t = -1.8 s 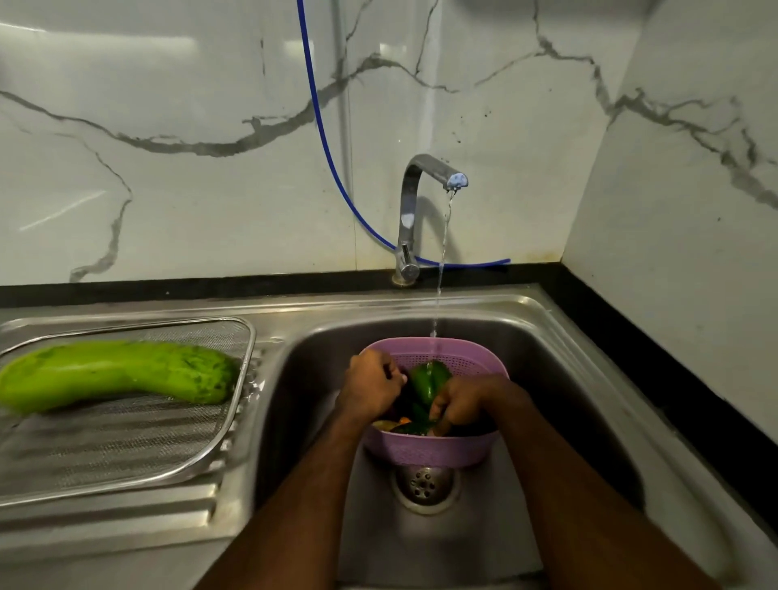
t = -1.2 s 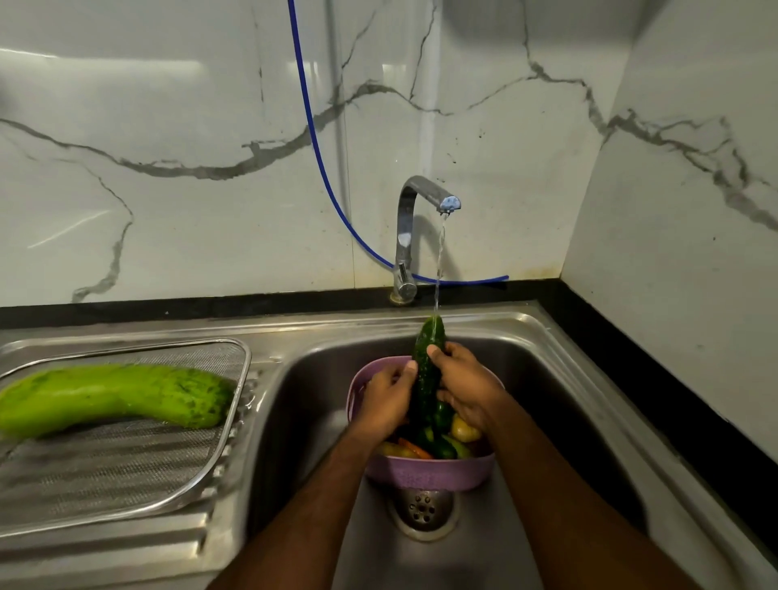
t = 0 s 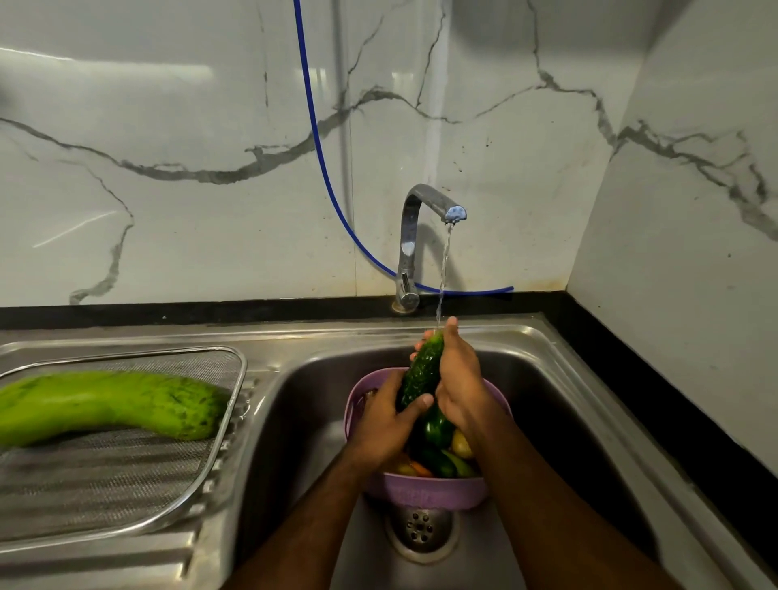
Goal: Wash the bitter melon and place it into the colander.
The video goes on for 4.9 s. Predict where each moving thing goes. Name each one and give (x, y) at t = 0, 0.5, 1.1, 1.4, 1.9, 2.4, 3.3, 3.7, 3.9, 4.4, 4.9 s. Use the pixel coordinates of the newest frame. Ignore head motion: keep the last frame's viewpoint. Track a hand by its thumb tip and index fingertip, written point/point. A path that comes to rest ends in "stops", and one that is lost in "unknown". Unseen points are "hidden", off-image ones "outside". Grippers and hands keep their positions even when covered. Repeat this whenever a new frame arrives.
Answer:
dark green bitter melon: (421, 377) (413, 387) (416, 375) (416, 385) (424, 372) (425, 376) (428, 364) (435, 354) (431, 357) (430, 363) (419, 355)
left hand: (429, 395)/(425, 376) (404, 365)/(435, 398) (430, 381)/(424, 386) (413, 368)/(442, 396) (431, 385)/(433, 394) (414, 368)/(435, 407) (430, 376)/(447, 390) (428, 371)/(439, 383) (427, 366)/(442, 373) (417, 357)/(442, 376) (410, 346)/(436, 374)
right hand: (450, 319)/(420, 338) (443, 319)/(414, 330) (441, 324)/(424, 320) (434, 314)/(412, 328) (441, 317)/(424, 329) (444, 316)/(419, 325) (435, 324)/(427, 336) (416, 357)/(426, 325) (437, 319)/(428, 326) (433, 318)/(419, 338) (413, 331)/(410, 330)

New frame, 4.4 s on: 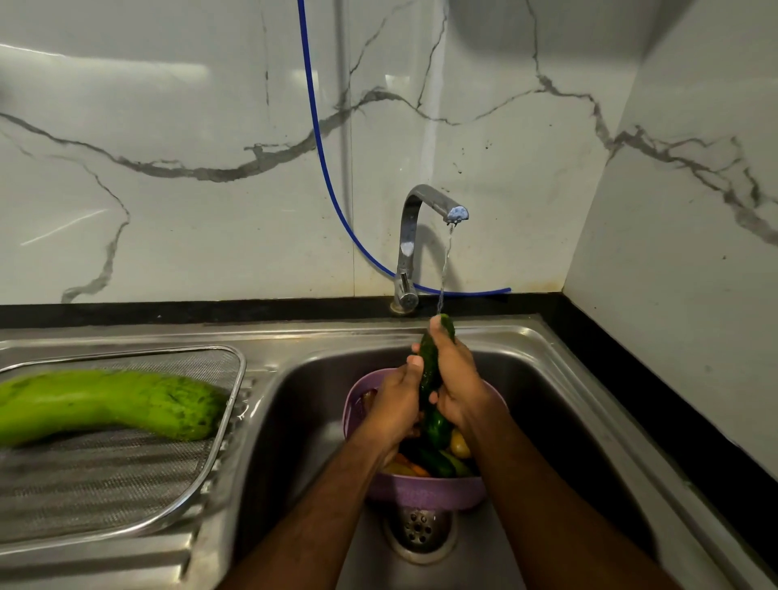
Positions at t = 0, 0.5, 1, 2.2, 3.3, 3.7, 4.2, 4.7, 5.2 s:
dark green bitter melon: (430, 362) (420, 354) (449, 343) (428, 337) (426, 361) (436, 348) (437, 342) (421, 333) (425, 341)
left hand: (416, 356)/(441, 375) (409, 346)/(435, 373) (437, 370)/(436, 365) (415, 360)/(421, 377) (423, 383)/(431, 385) (416, 378)/(432, 383) (432, 377)/(432, 369) (411, 360)/(432, 372) (402, 363)/(428, 377)
right hand: (432, 318)/(417, 338) (412, 331)/(408, 329) (459, 304)/(434, 328) (413, 331)/(415, 327) (447, 316)/(413, 339) (436, 324)/(438, 316) (438, 320)/(442, 310) (411, 356)/(410, 332) (418, 346)/(410, 335)

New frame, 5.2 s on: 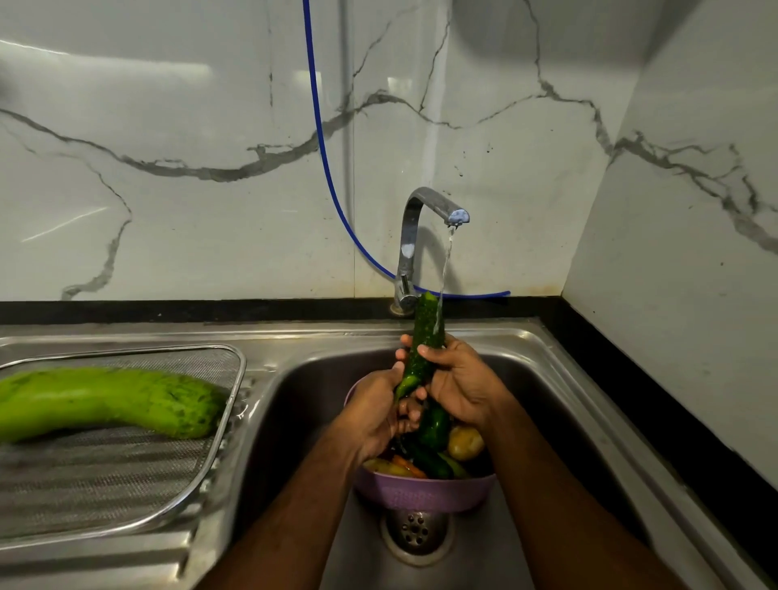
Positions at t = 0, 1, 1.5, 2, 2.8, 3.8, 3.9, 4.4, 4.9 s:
dark green bitter melon: (424, 343) (424, 352) (427, 354) (420, 354) (423, 369) (425, 368) (420, 364) (441, 342) (438, 347)
left hand: (402, 365)/(427, 379) (396, 356)/(426, 387) (410, 368)/(426, 389) (426, 388)/(403, 370) (441, 423)/(417, 381) (415, 363)/(439, 377) (407, 352)/(438, 372) (418, 374)/(430, 372) (424, 372)/(419, 349)
right hand: (418, 348)/(410, 337) (414, 337)/(413, 332) (467, 309)/(424, 324) (436, 327)/(432, 314) (444, 309)/(414, 326) (455, 309)/(424, 312) (440, 317)/(420, 319) (436, 326)/(440, 312) (442, 319)/(451, 327)

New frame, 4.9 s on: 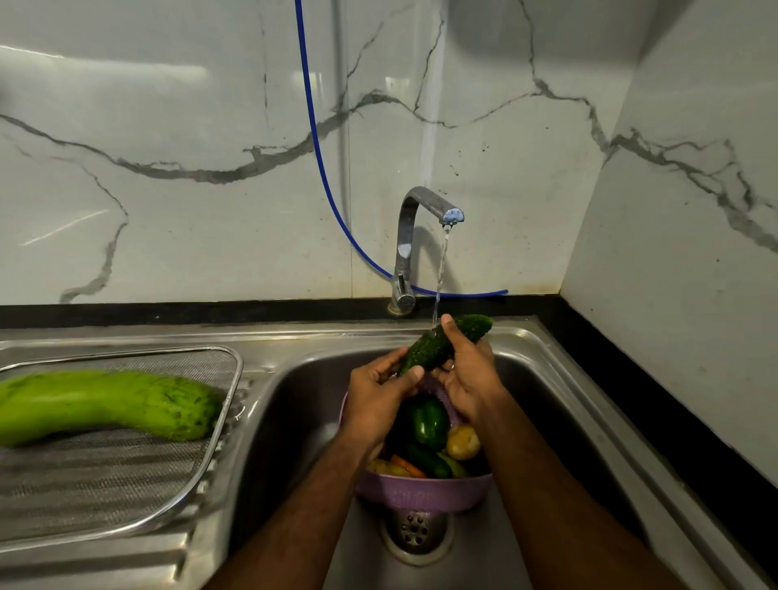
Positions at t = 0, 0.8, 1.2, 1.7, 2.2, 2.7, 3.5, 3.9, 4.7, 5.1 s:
dark green bitter melon: (435, 347) (445, 335) (438, 340) (430, 341) (429, 345) (431, 337) (423, 357) (422, 377) (420, 364) (428, 361)
left hand: (421, 372)/(416, 349) (421, 378)/(420, 364) (429, 378)/(428, 356) (429, 384)/(422, 352) (426, 371)/(420, 371) (406, 371)/(413, 358) (410, 364)/(418, 378) (431, 386)/(416, 382) (424, 377)/(418, 368) (410, 370)/(429, 383)
right hand: (439, 319)/(449, 327) (417, 346)/(432, 321) (433, 314)/(438, 320) (413, 327)/(413, 327) (443, 315)/(430, 321) (401, 367)/(433, 317) (434, 326)/(422, 327) (442, 317)/(425, 325) (409, 343)/(418, 331) (423, 329)/(428, 328)

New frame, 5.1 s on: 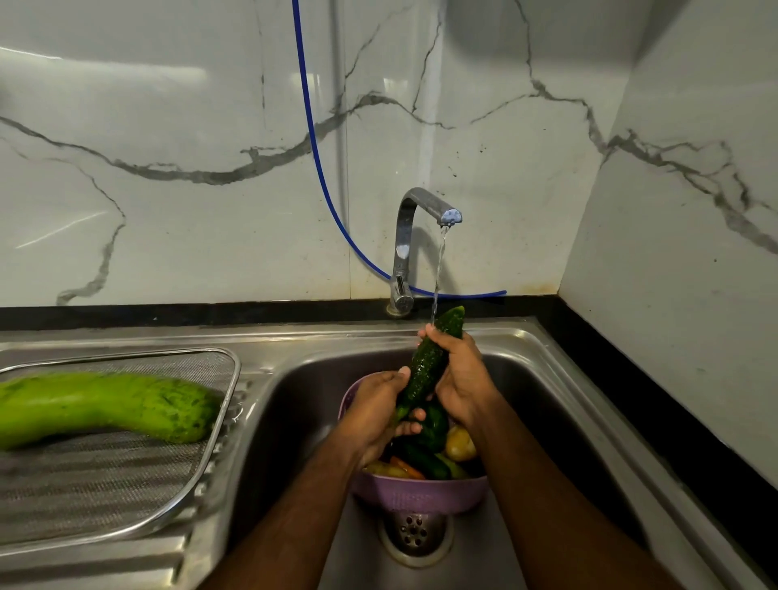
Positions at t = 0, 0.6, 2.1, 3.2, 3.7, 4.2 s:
dark green bitter melon: (427, 362) (437, 350) (435, 339) (423, 375) (421, 379) (433, 372)
left hand: (409, 371)/(428, 384) (415, 374)/(422, 383) (406, 378)/(416, 371) (424, 399)/(417, 383) (428, 412)/(413, 383) (428, 396)/(436, 391)
right hand: (422, 330)/(427, 329) (471, 319)/(433, 322) (434, 324)/(449, 310) (441, 325)/(433, 328) (441, 327)/(430, 322) (437, 314)/(429, 330)

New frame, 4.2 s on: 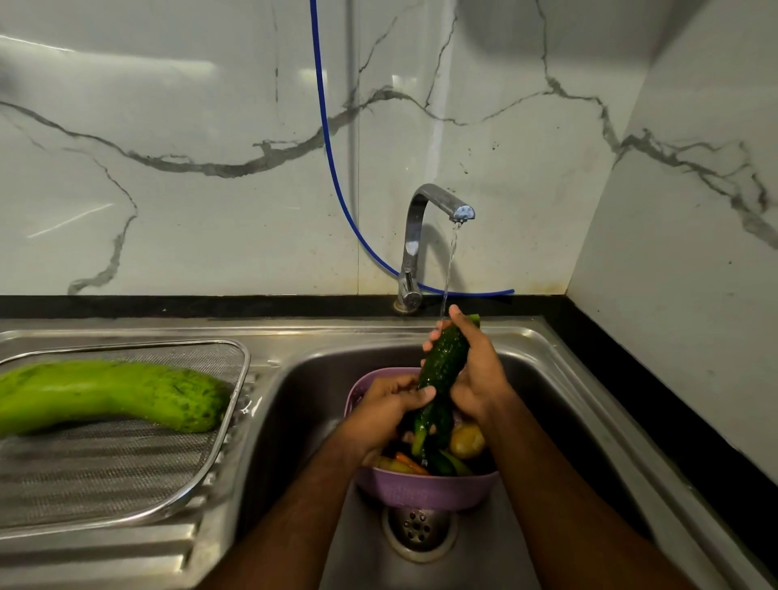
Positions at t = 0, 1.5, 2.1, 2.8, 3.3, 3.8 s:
dark green bitter melon: (441, 369) (437, 341) (439, 344) (394, 346) (246, 334) (84, 447)
left hand: (436, 393)/(444, 388) (413, 357)/(429, 383) (420, 363)/(432, 386) (376, 327)/(356, 353) (108, 381)/(59, 421) outside
right hand: (446, 311)/(438, 327) (440, 330)/(434, 331) (443, 325)/(430, 335) (384, 372)/(399, 343) (210, 359)/(226, 318) (40, 499)/(73, 429)

